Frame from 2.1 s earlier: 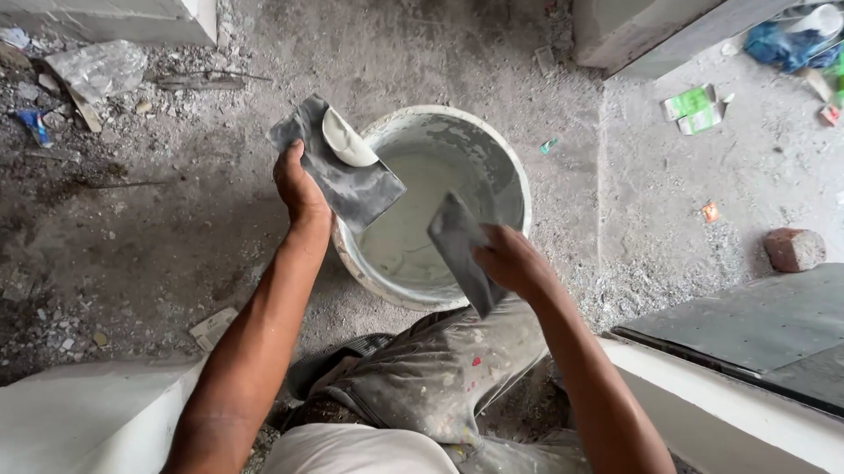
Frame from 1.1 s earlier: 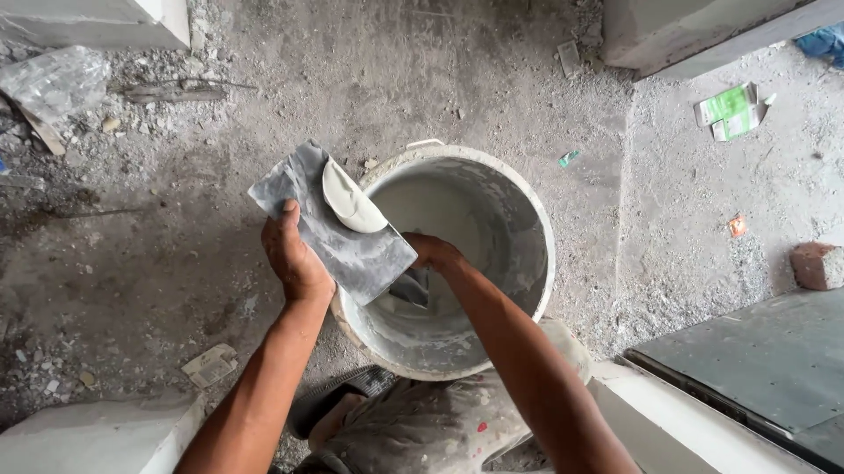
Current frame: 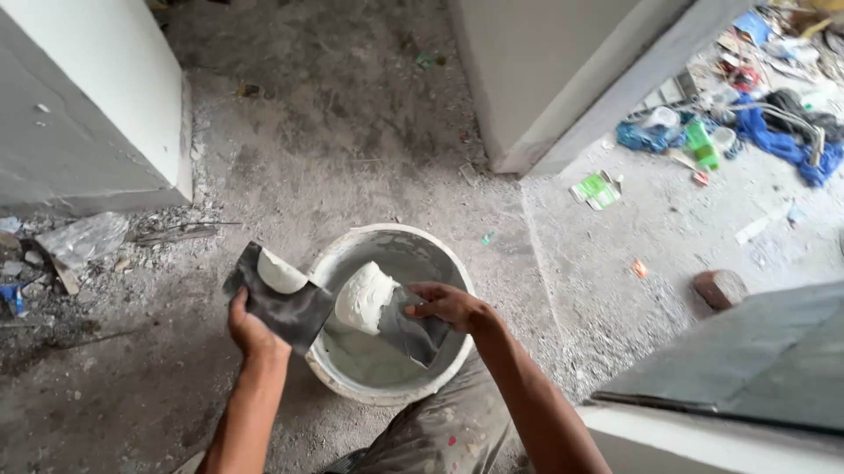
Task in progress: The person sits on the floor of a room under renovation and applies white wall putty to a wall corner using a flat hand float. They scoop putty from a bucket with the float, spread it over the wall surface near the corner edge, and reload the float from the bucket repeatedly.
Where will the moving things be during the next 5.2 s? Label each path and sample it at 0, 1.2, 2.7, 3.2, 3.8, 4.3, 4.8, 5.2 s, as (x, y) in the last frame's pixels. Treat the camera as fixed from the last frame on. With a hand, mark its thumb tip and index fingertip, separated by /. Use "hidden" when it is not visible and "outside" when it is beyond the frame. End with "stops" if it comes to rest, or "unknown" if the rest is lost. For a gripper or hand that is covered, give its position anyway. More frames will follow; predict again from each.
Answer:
rectangular steel putty blade: (280, 298) outside outside outside outside outside outside outside
rectangular steel putty blade: (398, 319) outside outside outside outside outside outside outside
left hand: (241, 286)/(258, 267) outside outside outside outside outside outside outside
right hand: (409, 311)/(409, 291) outside outside outside outside outside outside outside

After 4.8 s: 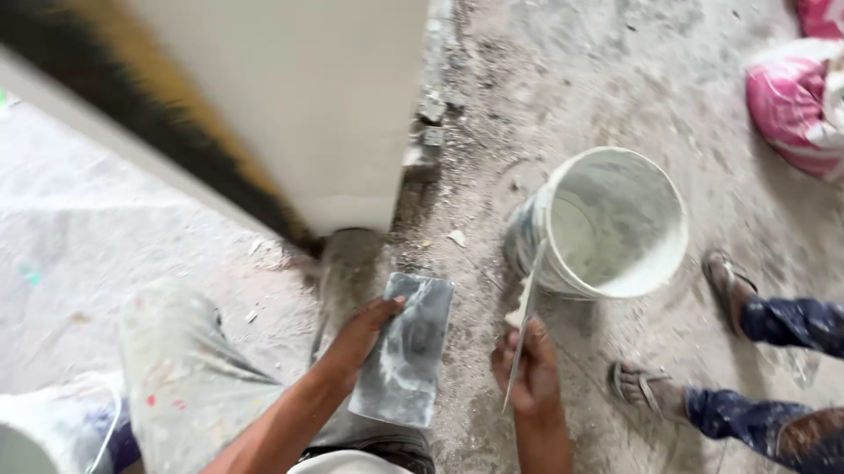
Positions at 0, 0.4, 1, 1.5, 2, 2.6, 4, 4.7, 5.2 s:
rectangular steel putty blade: (402, 349) (255, 394) outside outside outside outside outside outside (160, 398)
rectangular steel putty blade: (525, 323) (363, 386) outside outside outside outside outside outside (216, 422)
left hand: (398, 298)/(409, 304) (233, 342)/(255, 352) outside outside outside outside outside outside (71, 439)/(83, 416)
right hand: (538, 323)/(525, 313) (370, 378)/(366, 382) outside outside outside outside outside outside (227, 439)/(226, 373)

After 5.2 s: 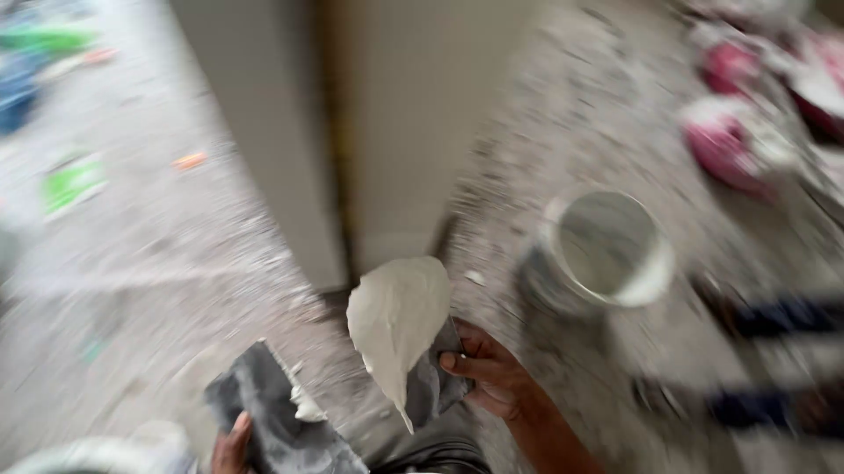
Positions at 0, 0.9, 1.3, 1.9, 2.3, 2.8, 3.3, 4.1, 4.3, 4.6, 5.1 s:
rectangular steel putty blade: (280, 415) (587, 197) (589, 193) (620, 184) (630, 166) (594, 179) (617, 198) (515, 238) (514, 249) (492, 253) (444, 264)
rectangular steel putty blade: (422, 355) (642, 229) (651, 218) (646, 212) (634, 243) (679, 249) (644, 199) (652, 226) (610, 261) (588, 272) (545, 292)
left hand: (216, 453)/(217, 435) (579, 180)/(568, 182) (585, 179)/(565, 168) (612, 159)/(608, 165) (625, 144)/(620, 149) (595, 156)/(594, 160) (617, 168)/(616, 172) (505, 209)/(507, 215) (507, 228)/(505, 242) unknown
right hand: (439, 360)/(417, 326) (641, 237)/(647, 220) (649, 232)/(654, 215) (645, 228)/(655, 205) (630, 270)/(630, 252) (682, 281)/(683, 266) (652, 235)/(652, 220) (664, 247)/(656, 238) (615, 276)/(599, 272) unknown

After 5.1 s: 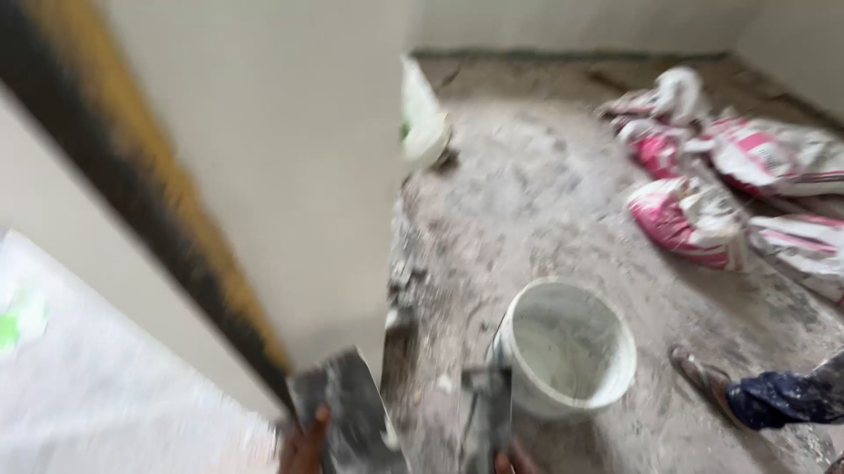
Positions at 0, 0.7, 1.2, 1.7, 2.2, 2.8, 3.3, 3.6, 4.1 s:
rectangular steel putty blade: (347, 419) outside outside outside outside outside outside outside outside
rectangular steel putty blade: (487, 421) outside outside outside outside outside outside outside outside
left hand: (301, 451)/(318, 437) outside outside outside outside outside outside outside outside
right hand: (509, 458)/(501, 443) outside outside outside outside outside outside outside outside

